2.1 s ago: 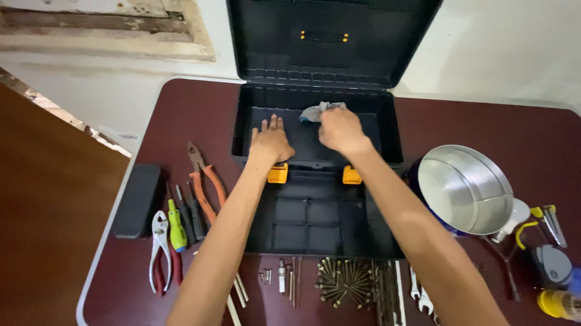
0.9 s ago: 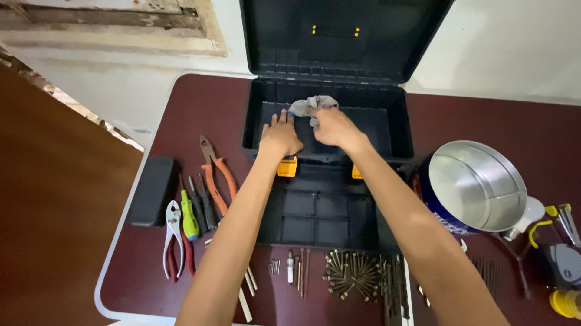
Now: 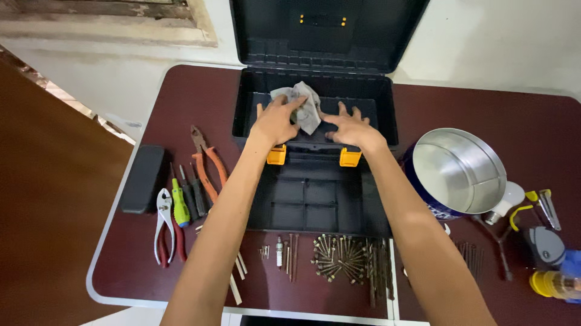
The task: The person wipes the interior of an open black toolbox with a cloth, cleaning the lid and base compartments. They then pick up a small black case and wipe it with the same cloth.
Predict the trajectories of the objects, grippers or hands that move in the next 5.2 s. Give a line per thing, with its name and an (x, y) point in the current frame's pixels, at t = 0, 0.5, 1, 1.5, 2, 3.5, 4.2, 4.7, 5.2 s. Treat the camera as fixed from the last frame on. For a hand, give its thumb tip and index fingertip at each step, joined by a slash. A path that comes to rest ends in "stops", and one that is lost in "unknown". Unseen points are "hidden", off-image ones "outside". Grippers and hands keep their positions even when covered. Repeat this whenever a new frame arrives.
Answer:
grey cloth: (301, 104) (294, 113) (300, 123) (271, 101) (304, 115) (311, 137) (298, 137) (304, 136) (299, 135)
left hand: (295, 129)/(302, 97) (294, 127)/(284, 118) (294, 120)/(290, 112) (275, 112)/(264, 101) (306, 124)/(301, 108) (304, 137)/(300, 133) (294, 130)/(285, 133) (298, 134)/(282, 132) (287, 132)/(282, 134)
right hand: (327, 139)/(318, 114) (322, 144)/(335, 106) stops

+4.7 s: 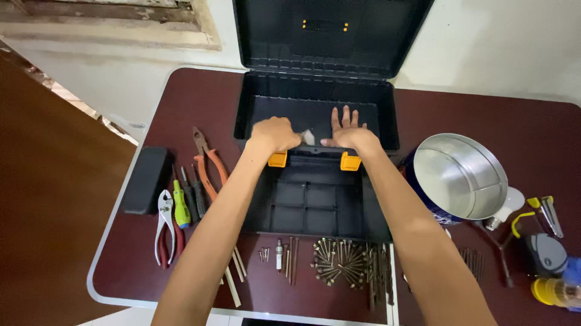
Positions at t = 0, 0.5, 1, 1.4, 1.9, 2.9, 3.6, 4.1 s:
grey cloth: (306, 138) (301, 137) (301, 114) (305, 119) (323, 158) (231, 171) (155, 214) (124, 243)
left hand: (300, 136)/(285, 133) (289, 134)/(284, 136) (286, 102)/(284, 101) (292, 108)/(285, 102) (314, 145)/(313, 150) (193, 185)/(198, 174) (91, 228)/(104, 217) (104, 259)/(86, 243)
right hand: (321, 140)/(335, 109) (321, 140)/(335, 109) (334, 113)/(335, 108) (322, 117)/(305, 113) (328, 171)/(330, 152) (236, 190)/(235, 164) (160, 238)/(148, 213) (133, 273)/(112, 247)

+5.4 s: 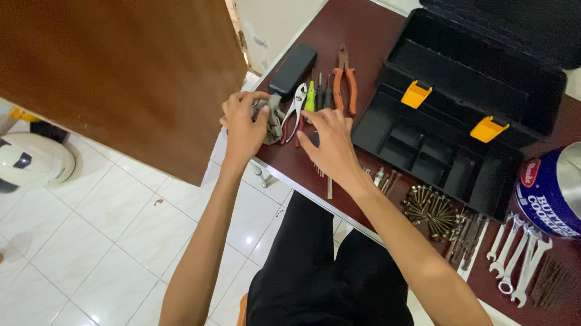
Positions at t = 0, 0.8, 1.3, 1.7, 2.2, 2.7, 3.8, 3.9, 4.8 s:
grey cloth: (270, 120) (261, 123) (261, 123) (261, 123) (261, 123) (261, 123) (261, 123) (261, 123) (351, 124)
left hand: (268, 110)/(267, 98) (307, 127)/(310, 111) (424, 173)/(435, 161) (445, 187)/(457, 177) (441, 188)/(453, 179) (437, 183)/(446, 174) (264, 112)/(268, 101) (244, 114)/(248, 104) (295, 122)/(302, 105)
right hand: (300, 136)/(303, 114) (331, 144)/(335, 117) (445, 186)/(449, 169) (467, 201)/(472, 185) (462, 200)/(465, 186) (461, 203)/(463, 190) (308, 141)/(308, 114) (283, 139)/(283, 105) (350, 135)/(354, 111)

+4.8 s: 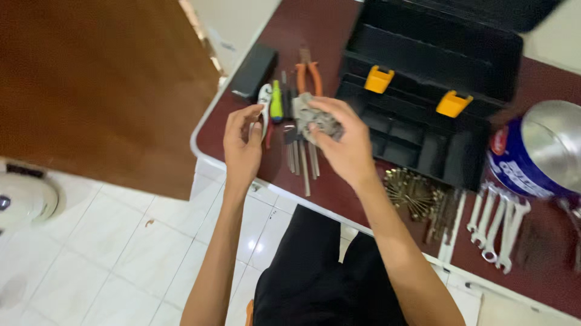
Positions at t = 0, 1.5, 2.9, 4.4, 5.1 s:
grey cloth: (315, 119) (432, 153) (439, 146) (436, 163) (420, 136)
left hand: (257, 126)/(261, 109) (413, 154)/(422, 124) (414, 156)/(421, 128) (413, 156)/(420, 128) (363, 131)/(373, 114)
right hand: (313, 131)/(311, 107) (441, 161)/(453, 137) (447, 161)/(446, 137) (444, 173)/(443, 155) (427, 135)/(429, 117)

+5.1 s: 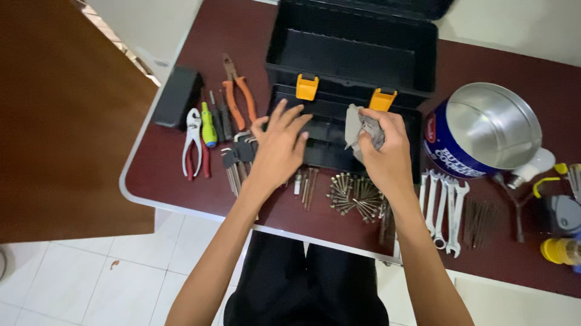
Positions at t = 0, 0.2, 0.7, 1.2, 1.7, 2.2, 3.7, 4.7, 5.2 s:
grey cloth: (363, 129) (340, 124) (329, 126) (318, 126) (287, 126) (285, 126) (301, 119) (346, 137) (346, 140)
black-handled screwdriver: (225, 119) (225, 119) (225, 119) (225, 119) (225, 119) (225, 119) (242, 114) (321, 140) (324, 143)
left hand: (303, 135)/(310, 115) (271, 135)/(279, 123) (290, 145)/(299, 127) (288, 143)/(298, 131) (225, 131)/(225, 116) (224, 123)/(217, 104) (237, 132)/(228, 108) (316, 151)/(332, 128) (314, 150)/(328, 131)
right hand: (364, 132)/(363, 112) (340, 131)/(342, 105) (331, 137)/(325, 112) (322, 138)/(317, 120) (291, 135)/(283, 119) (288, 141)/(281, 122) (306, 129)/(299, 115) (347, 124)/(348, 118) (347, 129)/(351, 123)

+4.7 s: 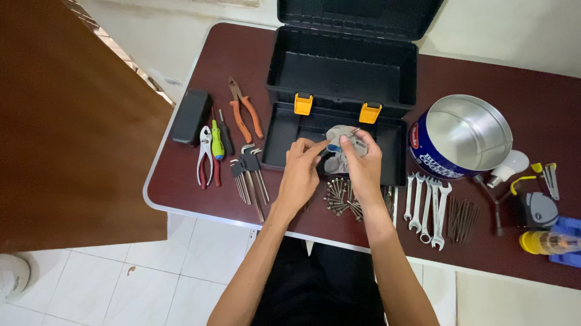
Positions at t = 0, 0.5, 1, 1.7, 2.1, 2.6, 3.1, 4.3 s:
grey cloth: (343, 148) (343, 151) (346, 150) (351, 151) (348, 154) (347, 154) (352, 149) (360, 154)
black-handled screwdriver: (320, 151) (324, 153) (326, 151) (332, 150) (333, 153) (335, 151) (343, 146) (352, 153)
left hand: (316, 161)/(329, 141) (314, 160)/(326, 143) (315, 161)/(323, 140) (322, 162)/(323, 135) (320, 160)/(322, 134) (321, 158)/(323, 130) (331, 156)/(338, 130) (336, 160)/(335, 149)
right hand: (343, 136)/(344, 131) (344, 141)/(347, 135) (346, 142)/(349, 137) (355, 139)/(355, 136) (355, 142)/(354, 140) (352, 141)/(350, 139) (358, 136)/(358, 132) (368, 140)/(368, 137)

